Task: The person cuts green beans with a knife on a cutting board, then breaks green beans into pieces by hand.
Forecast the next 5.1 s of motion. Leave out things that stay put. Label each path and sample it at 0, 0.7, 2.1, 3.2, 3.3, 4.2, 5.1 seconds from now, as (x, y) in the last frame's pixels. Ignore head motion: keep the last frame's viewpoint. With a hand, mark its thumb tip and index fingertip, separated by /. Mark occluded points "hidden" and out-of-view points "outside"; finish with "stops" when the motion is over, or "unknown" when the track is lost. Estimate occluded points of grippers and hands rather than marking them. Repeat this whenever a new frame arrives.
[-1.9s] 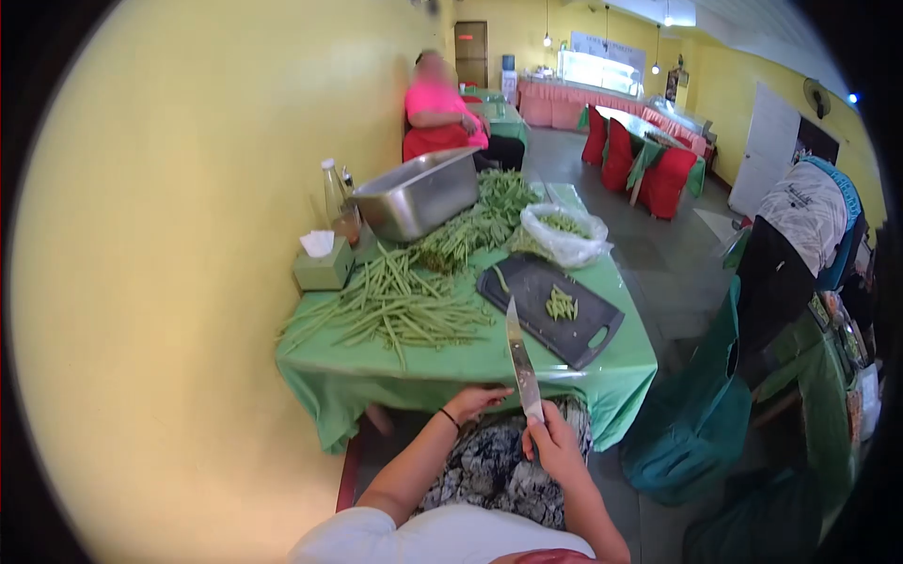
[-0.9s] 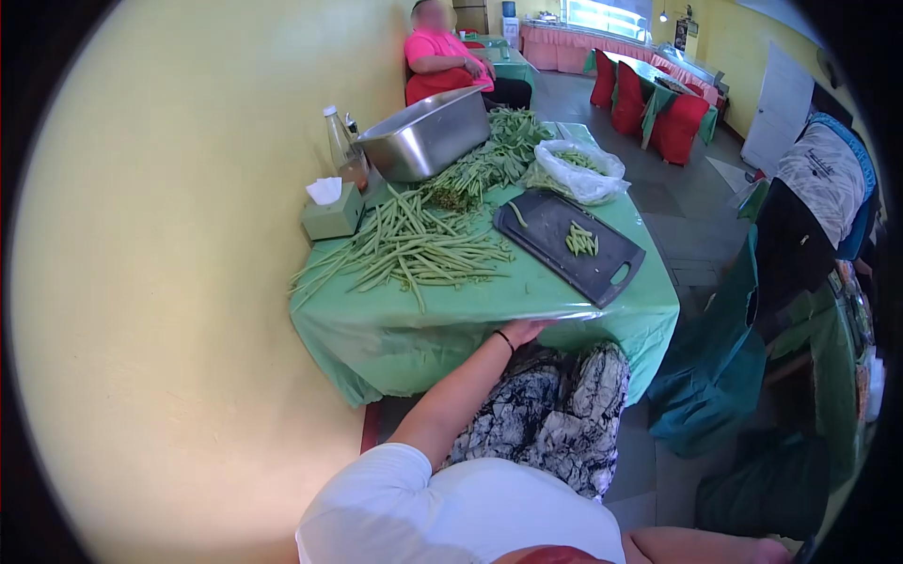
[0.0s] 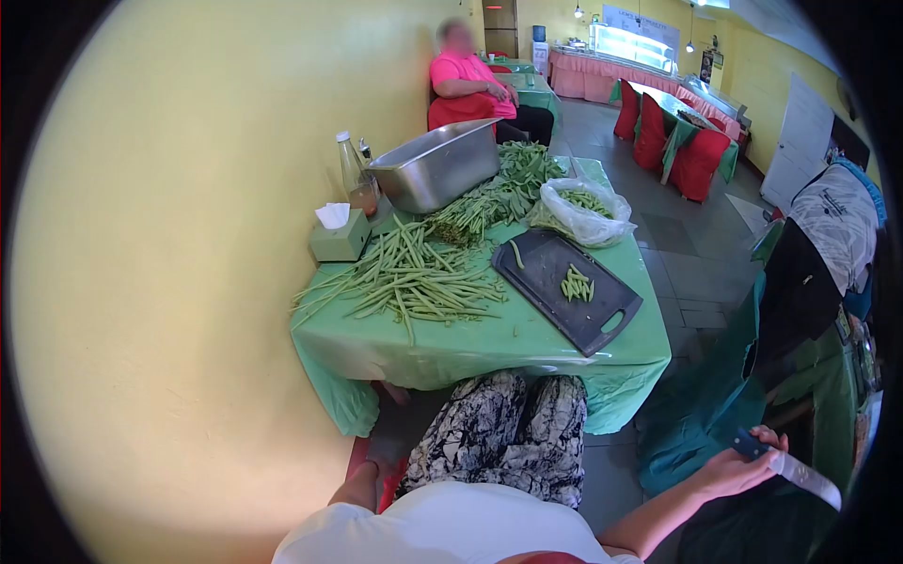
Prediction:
kitchen knife with dark handle: (787, 467) (714, 408) (663, 284) (659, 327) (652, 331) (575, 307) (550, 288)
short green bean: (516, 254) (516, 254) (516, 254) (516, 254) (516, 254) (530, 260) (537, 289)
left hand: (393, 465)/(388, 463) (443, 448)/(443, 448) (456, 398)/(456, 399) (653, 300)/(675, 305) (650, 299)/(671, 305) (527, 277)/(521, 270) (531, 302)/(533, 290)
right hand: (777, 455)/(782, 431) (689, 416)/(689, 397) (651, 304)/(646, 296) (646, 361)/(639, 352) (640, 359)/(633, 350) (576, 338)/(583, 311) (549, 330)/(557, 291)

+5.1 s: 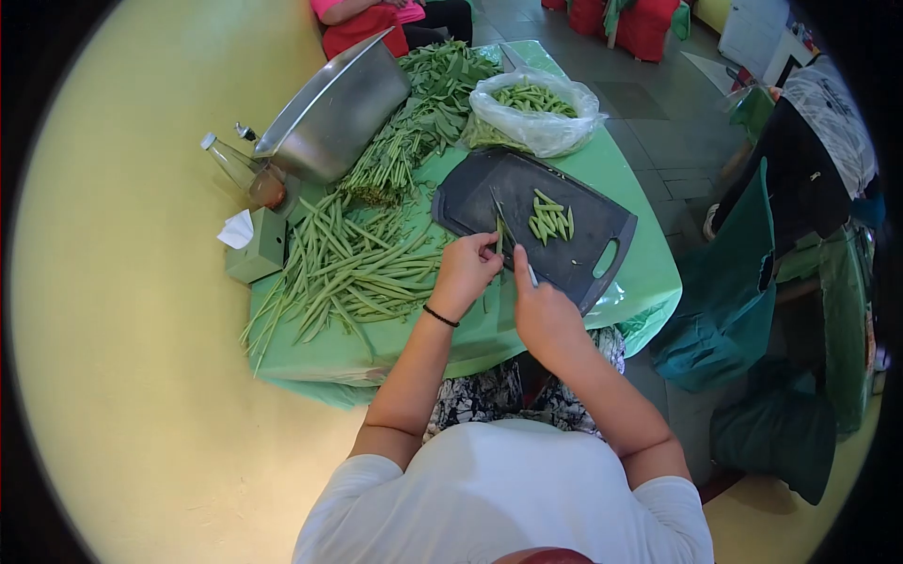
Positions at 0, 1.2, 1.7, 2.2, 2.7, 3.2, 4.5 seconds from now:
kitchen knife with dark handle: (515, 244) (519, 251) (510, 233) (544, 236) (624, 215) (630, 198) (638, 203)
short green bean: (499, 237) (501, 235) (501, 235) (503, 215) hidden hidden hidden
handful of cut green bean pieces: (550, 219) (550, 219) (550, 219) (550, 219) (555, 209) (510, 158) hidden
left hand: (496, 260)/(494, 240) (496, 248)/(495, 245) (498, 247)/(494, 244) (486, 225)/(480, 216) (578, 215)/(559, 200) (523, 144)/(521, 152) (555, 104)/(557, 101)
right hand: (527, 301)/(526, 246) (531, 319)/(535, 264) (516, 285)/(520, 233) (562, 290)/(559, 239) (625, 254)/(633, 212) (633, 232)/(641, 196) (636, 234)/(646, 199)

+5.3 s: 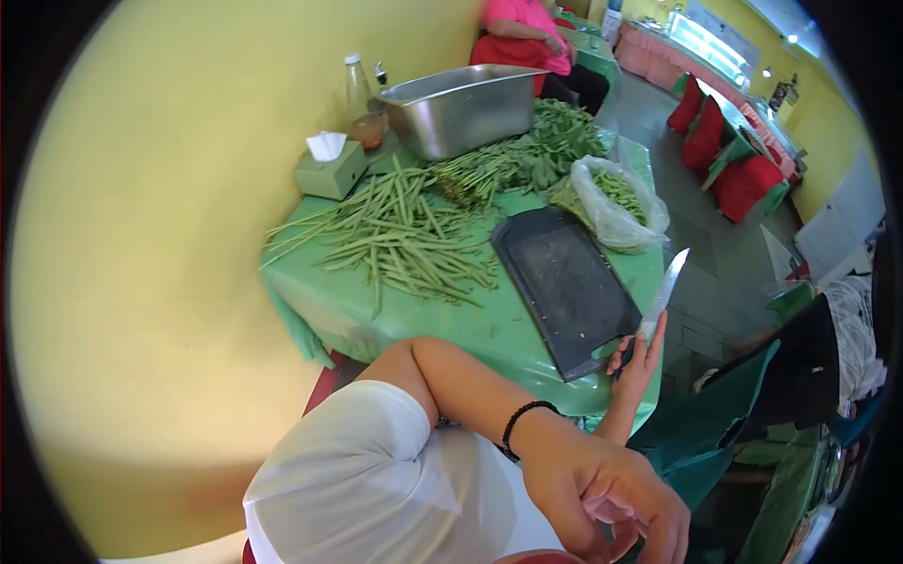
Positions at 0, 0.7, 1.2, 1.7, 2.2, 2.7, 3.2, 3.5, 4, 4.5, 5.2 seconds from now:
kitchen knife with dark handle: (655, 313) (652, 315) (653, 313) (614, 307) (614, 308) (603, 311) (605, 316) (610, 332) (605, 335) (589, 328) (571, 322)
whole green bean: hidden hidden hidden hidden hidden (457, 256) (533, 212) (549, 250) (551, 255) (565, 299) (571, 293)
long green bean: hidden hidden hidden hidden hidden (460, 265) (529, 215) (531, 265) (542, 254) stops
curved green bean: hidden hidden hidden hidden hidden (455, 251) (529, 208) (552, 231) (543, 230) stops
left hand: (599, 563)/outside (574, 404)/(593, 417) (418, 191)/(405, 168) (427, 206)/(437, 197) (433, 264)/(451, 249) (439, 258)/(451, 248) (524, 228)/(518, 230) (534, 242)/(530, 241) (533, 254)/(532, 247) (554, 298)/(562, 284) (549, 316)/(557, 298)
right hand: (638, 339)/(661, 314) (641, 339)/(665, 314) (640, 339)/(664, 315) (619, 342)/(634, 304) (618, 349)/(630, 317) (606, 358)/(617, 328) (603, 358)/(618, 329) (609, 371)/(626, 342) (600, 374)/(616, 342) (581, 369)/(601, 336) (553, 371)/(576, 331)

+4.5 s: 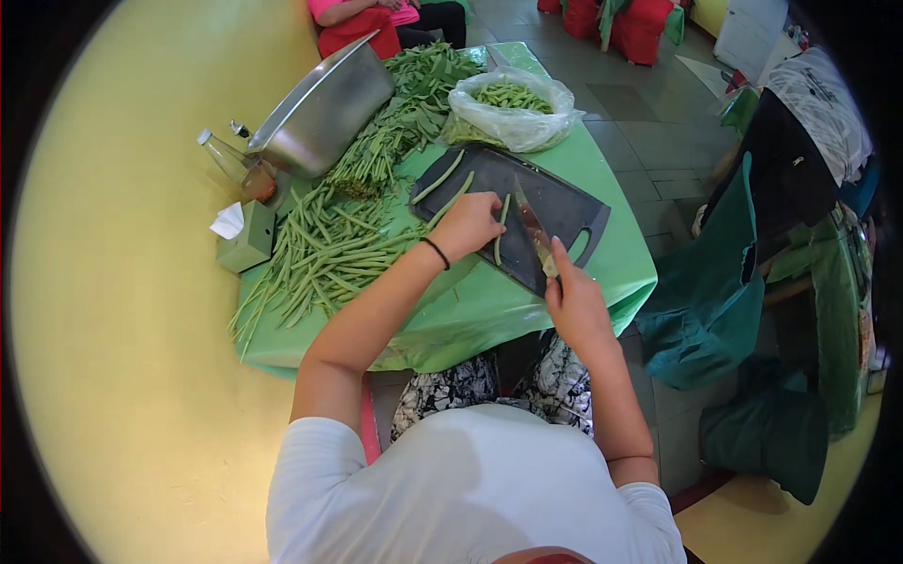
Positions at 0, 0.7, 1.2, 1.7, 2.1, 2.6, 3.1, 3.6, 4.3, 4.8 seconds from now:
kitchen knife with dark handle: (540, 243) (521, 246) (514, 237) (528, 252) (517, 257) (522, 257) (508, 247) (508, 257) (508, 234) (505, 210)
long green bean: (451, 202) (451, 202) (451, 202) (451, 202) (451, 202) (451, 202) (451, 202) (456, 199) (495, 222) (493, 230)
left hand: (495, 231)/(495, 214) (499, 251)/(498, 229) (497, 259)/(495, 245) (492, 239)/(489, 234) (493, 239)/(490, 236) (496, 239)/(493, 237) (486, 236)/(483, 234) (443, 205)/(443, 198) (483, 247)/(485, 231) (487, 248)/(487, 233)
right hand: (554, 286)/(556, 244) (531, 301)/(531, 252) (520, 290)/(522, 242) (537, 314)/(539, 258) (531, 327)/(530, 272) (542, 323)/(535, 269) (523, 302)/(521, 255) (530, 321)/(528, 268) (522, 294)/(521, 239) (513, 265)/(516, 218)

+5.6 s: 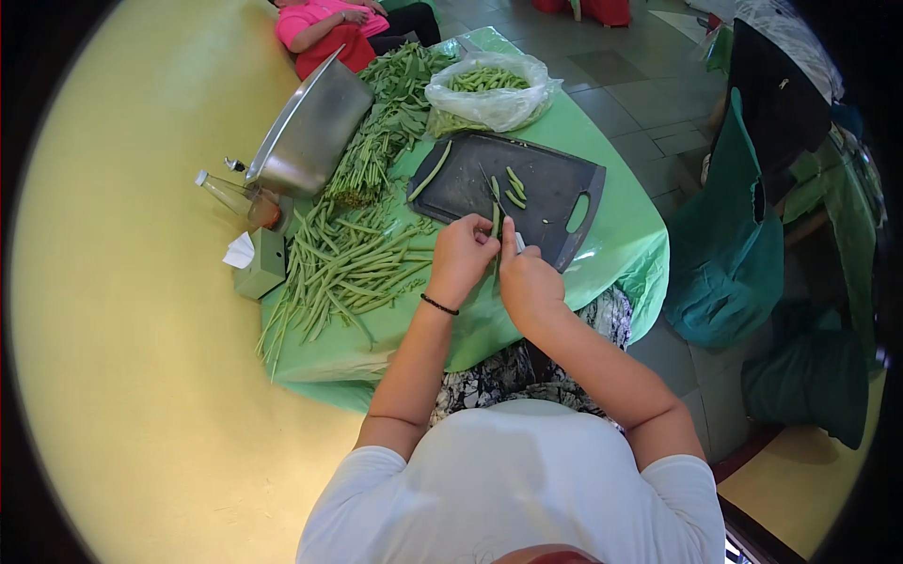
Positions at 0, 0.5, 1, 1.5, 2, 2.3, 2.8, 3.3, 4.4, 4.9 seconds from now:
long green bean: (495, 224) (488, 201) (490, 205) (484, 203) (487, 206) (487, 207) (483, 196) hidden hidden hidden
curved green bean: (433, 171) (433, 171) (433, 171) (433, 171) (433, 171) (433, 171) (433, 171) (454, 196) (479, 222) (474, 203)
left hand: (490, 241)/(487, 231) (485, 215)/(483, 213) (485, 220)/(480, 219) (479, 216)/(476, 209) (481, 226)/(479, 221) (479, 224)/(477, 222) (462, 186)/(460, 180) (448, 209)/(447, 199) (478, 247)/(480, 234) (471, 216)/(467, 211)

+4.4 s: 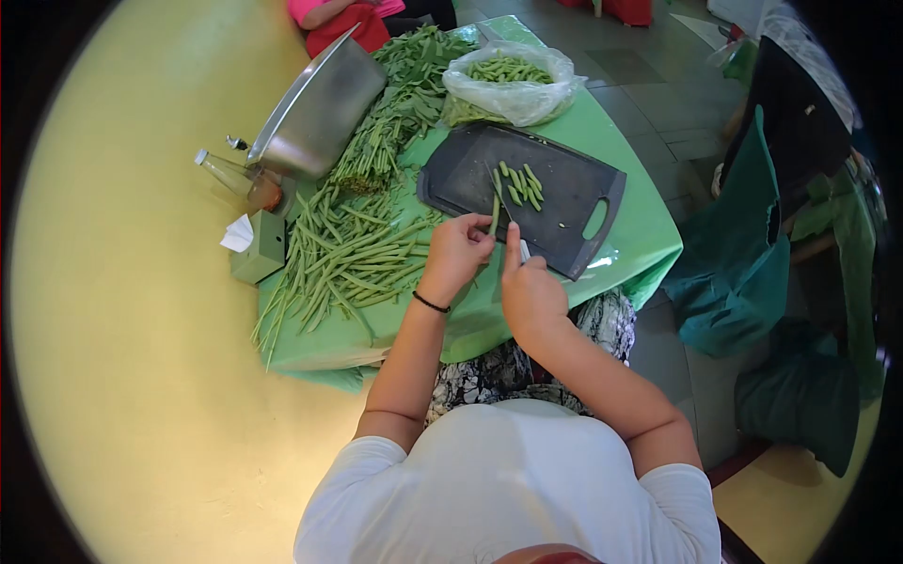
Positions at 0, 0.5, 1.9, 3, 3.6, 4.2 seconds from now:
kitchen knife with dark handle: (511, 220) (513, 215) (499, 226) (502, 218) (603, 204) (600, 160)
curved green bean: (494, 221) (490, 202) (481, 206) (484, 217) hidden hidden
small heap of sliced green beans: (522, 185) (522, 185) (522, 185) (522, 185) (509, 173) (491, 73)
left hand: (491, 247)/(493, 233) (484, 213)/(480, 208) (477, 209)/(475, 205) (480, 223)/(476, 218) (535, 175)/(510, 162) (502, 79)/(487, 84)
right hand: (519, 275)/(521, 227) (525, 270)/(522, 216) (519, 284)/(510, 231) (514, 272)/(512, 223) (611, 255)/(615, 203) (609, 210)/(612, 166)

